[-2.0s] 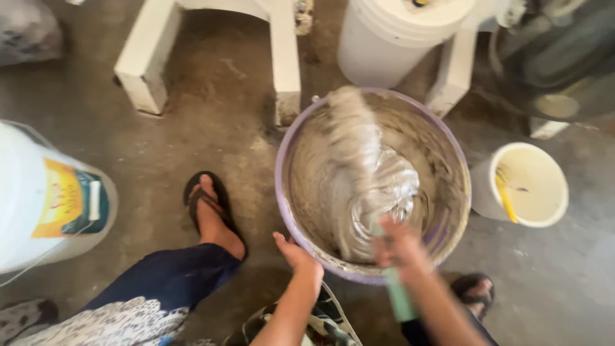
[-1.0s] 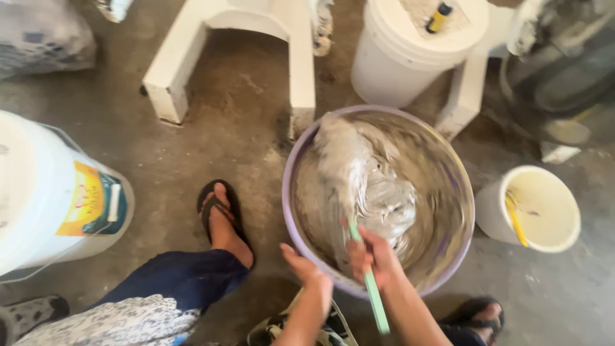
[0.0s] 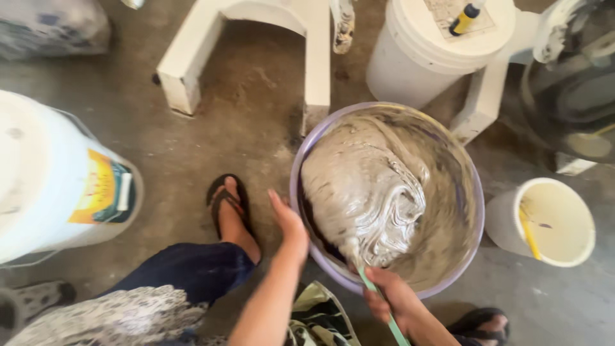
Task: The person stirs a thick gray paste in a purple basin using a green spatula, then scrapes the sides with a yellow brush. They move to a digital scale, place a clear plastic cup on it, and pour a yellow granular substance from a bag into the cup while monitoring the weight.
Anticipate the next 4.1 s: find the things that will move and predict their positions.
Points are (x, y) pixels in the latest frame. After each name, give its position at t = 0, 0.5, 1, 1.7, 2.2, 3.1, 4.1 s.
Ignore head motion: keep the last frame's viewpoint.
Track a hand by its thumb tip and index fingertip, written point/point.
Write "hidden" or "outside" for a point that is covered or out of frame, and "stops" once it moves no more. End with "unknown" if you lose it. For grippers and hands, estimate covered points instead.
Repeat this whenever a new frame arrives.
purple basin of gray paste: (386, 200) (410, 198) (414, 198) (423, 208) (421, 209) (426, 208) (397, 196)
green-handled spatula: (360, 269) (445, 212) (444, 293) (479, 231) (436, 315) (501, 255) (455, 221)
left hand: (268, 189)/(287, 189) (318, 239)/(343, 232) (308, 135)/(321, 160) (309, 175)/(332, 190) (324, 138)/(339, 158) (317, 168)/(347, 169) (295, 209)/(324, 202)
right hand: (371, 271)/(356, 273) (448, 214)/(447, 221) (453, 325)/(455, 315) (494, 261)/(494, 253) (466, 341)/(458, 335) (511, 282)/(513, 272) (462, 229)/(454, 235)

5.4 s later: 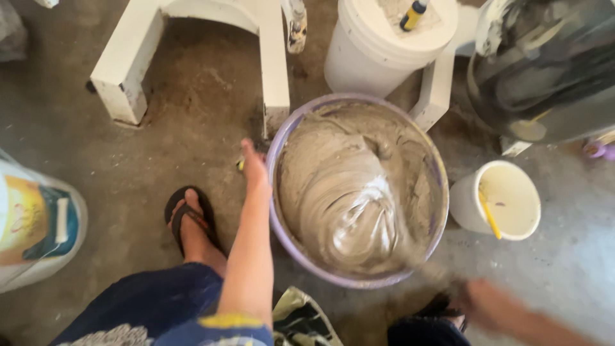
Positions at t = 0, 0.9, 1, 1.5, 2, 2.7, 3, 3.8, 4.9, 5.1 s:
purple basin of gray paste: (357, 190) (373, 194) (374, 194) (357, 193) (368, 193) (354, 187) (372, 186) (356, 191) (356, 194) (345, 190)
green-handled spatula: (430, 269) (449, 237) (432, 271) (335, 253) (461, 214) (330, 231) (418, 202) (336, 268) (344, 272) (321, 255)
left hand: (247, 131)/(268, 154) (266, 141)/(282, 158) (269, 134)/(288, 154) (255, 227)/(275, 216) (252, 138)/(276, 157) (274, 243)/(292, 232) (281, 227)/(306, 221) (256, 211)/(265, 211) (235, 163)/(253, 159) (251, 233)/(272, 215)
right hand: (454, 302)/(453, 295) (493, 277)/(485, 255) (459, 310)/(456, 302) (341, 251)/(327, 255) (486, 247)/(484, 231) (339, 230)/(325, 230) (425, 207)/(420, 208) (346, 275)/(336, 279) (352, 288)/(349, 293) (328, 255)/(315, 256)

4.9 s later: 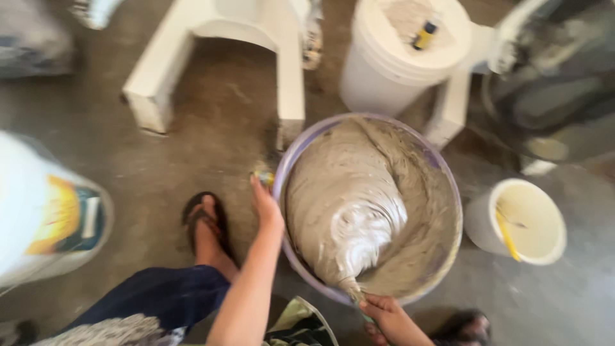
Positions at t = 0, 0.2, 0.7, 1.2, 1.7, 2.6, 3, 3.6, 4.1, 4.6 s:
purple basin of gray paste: (367, 210) (356, 205) (375, 204) (364, 208) (378, 212) (362, 211) (382, 207) (376, 212) (380, 209) (384, 211)
green-handled spatula: (353, 288) (329, 268) (459, 229) (366, 298) (365, 218) (333, 269) (426, 233) (361, 293) (392, 215) (428, 292)
left hand: (250, 174)/(268, 170) (261, 242)/(283, 226) (261, 200)/(294, 194) (249, 167)/(267, 178) (319, 281)/(340, 272) (250, 227)/(273, 213) (297, 253)/(316, 245) (265, 174)/(277, 172) (319, 279)/(335, 270) (294, 135)/(302, 158)
right hand: (360, 305)/(357, 310) (336, 269)/(323, 270) (466, 253)/(469, 245) (377, 320)/(375, 320) (372, 224)/(359, 219) (341, 271)/(327, 273) (432, 240)/(427, 240) (368, 310)/(363, 311) (398, 220)/(385, 214) (457, 334)/(454, 331)

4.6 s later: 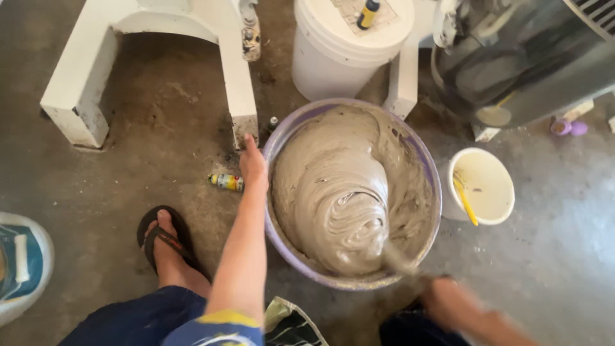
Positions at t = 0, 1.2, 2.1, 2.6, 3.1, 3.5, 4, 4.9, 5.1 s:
purple basin of gray paste: (351, 193) (353, 195) (341, 197) (348, 199) (349, 202) (344, 204) (361, 203) (339, 194) (339, 196)
green-handled spatula: (402, 263) (378, 291) (376, 293) (381, 222) (377, 298) (317, 218) (449, 246) (423, 201) (427, 249)
left hand: (248, 127)/(262, 151) (243, 145)/(262, 167) (219, 165)/(241, 180) (256, 253)/(277, 235) (240, 145)/(253, 171) (268, 267)/(283, 254) (257, 142)/(274, 157) (219, 207)/(241, 199) (223, 145)/(246, 162)
right hand: (431, 298)/(429, 295) (389, 309)/(395, 301) (396, 314)/(390, 306) (390, 229)/(389, 224) (394, 326)/(393, 315) (323, 222)/(310, 219) (472, 284)/(475, 267) (447, 230)/(448, 217) (460, 273)/(459, 267)

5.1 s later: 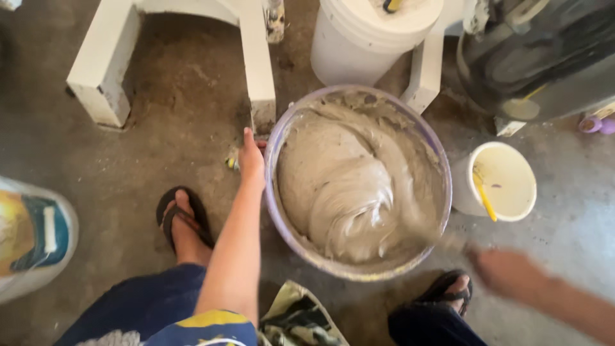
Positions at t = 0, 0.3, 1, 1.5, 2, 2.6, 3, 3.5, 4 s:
purple basin of gray paste: (357, 183) (356, 187) (372, 188) (359, 191) (366, 184) (369, 187) (359, 186) (372, 183) (358, 190)
green-handled spatula: (444, 240) (353, 262) (465, 214) (344, 264) (372, 189) (394, 282) (328, 221) (444, 251) (331, 232)
left hand: (244, 127)/(265, 145) (233, 162)/(252, 158) (254, 133)/(273, 152) (235, 170)/(252, 163) (311, 253)/(335, 241) (257, 129)/(278, 147) (287, 252)/(304, 240) (260, 128)/(280, 146) (264, 235)/(285, 219)
right hand: (479, 266)/(478, 260) (371, 275)/(366, 281) (494, 252)/(495, 244) (353, 273)/(343, 272) (377, 197)/(366, 193) (405, 286)/(404, 283) (336, 225)/(322, 223) (476, 282)/(474, 274) (341, 234)/(330, 240)

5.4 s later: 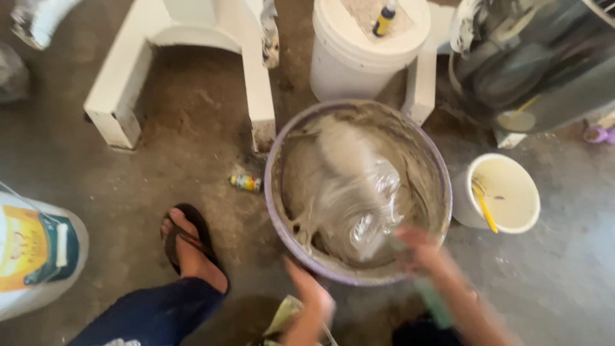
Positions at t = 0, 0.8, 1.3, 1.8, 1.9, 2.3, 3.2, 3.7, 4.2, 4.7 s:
purple basin of gray paste: (357, 192) (356, 203) (374, 200) (361, 202) (351, 199) (353, 188) (358, 202) (358, 196) (364, 193) (367, 195)
green-handled spatula: (389, 221) (331, 248) (470, 226) (353, 277) (335, 272) (395, 213) (386, 203) (442, 162) (420, 287) (339, 217)
left hand: (283, 259)/(307, 245) (261, 242)/(281, 224) (252, 170)/(272, 183) (241, 181)/(256, 178) (237, 216)/(264, 205) (270, 247)/(289, 230) (263, 188)/(269, 197) (263, 181)/(267, 193) (271, 180)/(276, 193) (288, 239)/(303, 236)
right hand: (402, 235)/(398, 231) (341, 247)/(328, 253) (483, 254)/(488, 245) (356, 289)/(356, 292) (343, 279)/(335, 281) (408, 220)/(405, 220) (379, 214)/(391, 218) (471, 191)/(480, 189) (456, 309)/(463, 311) (346, 218)/(337, 227)

